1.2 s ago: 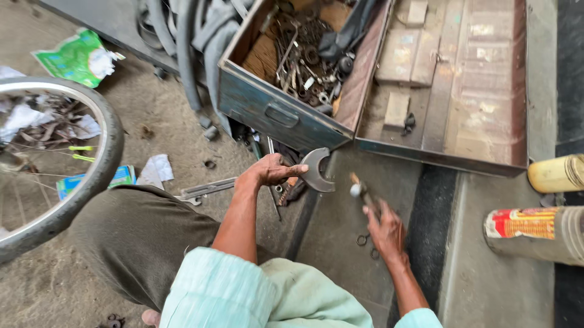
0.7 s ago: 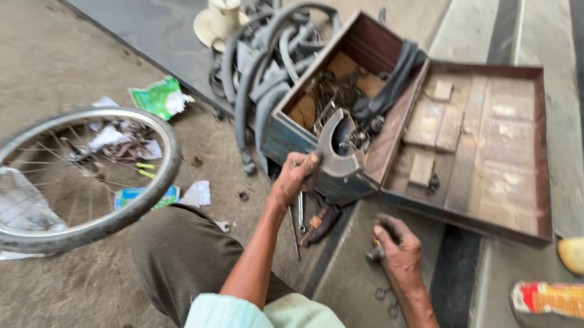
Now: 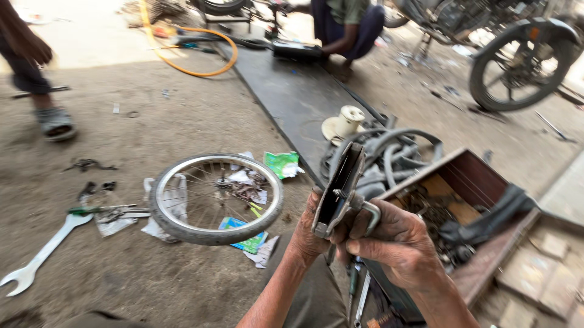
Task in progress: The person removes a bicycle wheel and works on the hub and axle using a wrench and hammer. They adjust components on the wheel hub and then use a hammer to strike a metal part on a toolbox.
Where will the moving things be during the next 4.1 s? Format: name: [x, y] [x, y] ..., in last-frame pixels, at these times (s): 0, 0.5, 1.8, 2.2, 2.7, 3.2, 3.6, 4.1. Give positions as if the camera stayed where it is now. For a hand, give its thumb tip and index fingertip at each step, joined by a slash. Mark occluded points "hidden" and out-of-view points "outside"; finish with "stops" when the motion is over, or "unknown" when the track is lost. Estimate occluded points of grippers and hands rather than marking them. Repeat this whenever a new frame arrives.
C-jaw metal wrench with long handle: [336, 193] [227, 195] [250, 215] [239, 213] [246, 215] [250, 216] [252, 230] [248, 218]
left hand: [313, 196]/[343, 201] [208, 234]/[232, 203] [230, 221]/[233, 214] [219, 213]/[235, 235] [221, 209]/[239, 231] [239, 215]/[261, 223] [235, 216]/[238, 239] [222, 212]/[233, 234]
right hand: [359, 243]/[353, 226] [272, 206]/[243, 217] [276, 213]/[264, 212] [259, 215]/[250, 210] [247, 226]/[242, 231] [267, 214]/[245, 219] [269, 237]/[275, 238] [270, 217]/[261, 217]

